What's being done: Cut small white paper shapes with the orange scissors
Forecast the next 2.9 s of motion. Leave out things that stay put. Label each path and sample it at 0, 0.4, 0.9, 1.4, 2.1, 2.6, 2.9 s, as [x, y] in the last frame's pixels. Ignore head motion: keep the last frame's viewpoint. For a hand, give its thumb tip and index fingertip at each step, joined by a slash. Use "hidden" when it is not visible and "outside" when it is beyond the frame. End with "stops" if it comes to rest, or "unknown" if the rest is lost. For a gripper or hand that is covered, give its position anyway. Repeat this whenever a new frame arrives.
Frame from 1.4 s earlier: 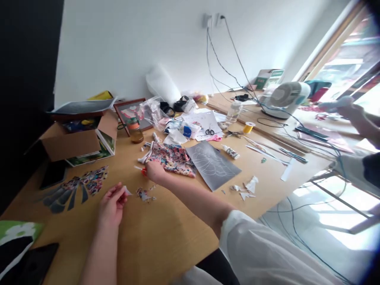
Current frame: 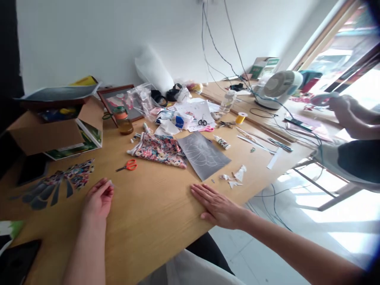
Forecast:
small paper and fabric cutout: [111, 185] [110, 185] [110, 183] [112, 183] [125, 181] [133, 181] [131, 181]
floral fabric trimmings: [215, 209] [248, 216] [248, 215] [248, 215] hidden hidden hidden
pile of white paper scraps: [235, 177] [240, 170] [248, 169] [244, 168] [242, 171] stops
left hand: [110, 184]/[105, 180] [111, 184]/[105, 180] [112, 185]/[106, 180] [114, 184]/[108, 180] [127, 180]/[120, 178] [134, 185]/[132, 177] [129, 182]/[126, 175]
right hand: [200, 217]/[191, 191] [229, 192]/[226, 173] [274, 165]/[258, 154] [249, 161]/[241, 153] [142, 184]/[145, 190] [130, 177]/[136, 183] [129, 182]/[137, 183]

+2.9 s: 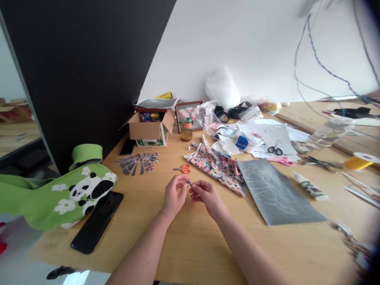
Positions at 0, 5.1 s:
right hand: [190, 184]/[192, 188] [221, 197]/[215, 191]

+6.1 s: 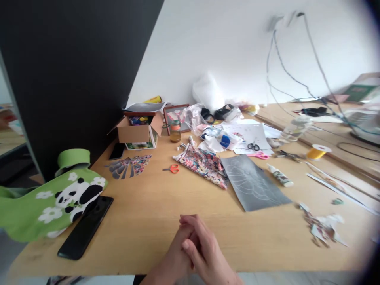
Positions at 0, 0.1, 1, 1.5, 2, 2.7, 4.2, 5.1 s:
orange scissors: [172, 169] [172, 169] [165, 167] [161, 158] stops
gray pattern sheet: [251, 182] [251, 182] [251, 182] [251, 182] [248, 182] [255, 176] [260, 174] [260, 174]
floral fabric: [203, 165] [203, 165] [203, 165] [203, 165] [203, 165] [203, 165] [194, 177] [193, 184]
left hand: [203, 229]/[198, 237] [204, 230]/[198, 237] [153, 202]/[156, 194] [153, 198]/[153, 192] [155, 197]/[152, 192] [154, 198]/[152, 193] [151, 198]/[151, 192] [162, 206]/[164, 192]
right hand: [184, 240]/[181, 220] [185, 241]/[181, 221] [163, 174]/[164, 168] [174, 161]/[176, 159] [250, 178]/[260, 174] [275, 170]/[272, 167] [191, 194]/[192, 195] [184, 212]/[179, 204]

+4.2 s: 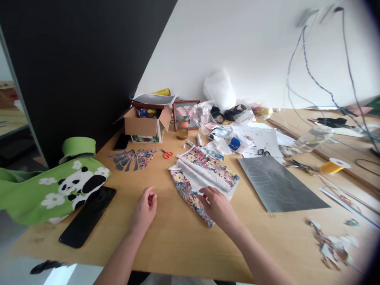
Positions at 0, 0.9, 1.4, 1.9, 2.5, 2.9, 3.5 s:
floral fabric: [202, 179] [201, 187] [198, 192] [198, 192] [197, 189] [196, 191] [198, 205]
left hand: [155, 196]/[155, 189] [166, 206]/[169, 191] [163, 201]/[163, 199] [163, 201]/[163, 199] [170, 208]/[172, 201] [169, 207]/[172, 203] [161, 200]/[161, 201]
right hand: [197, 196]/[198, 198] [189, 215]/[184, 205] outside unknown

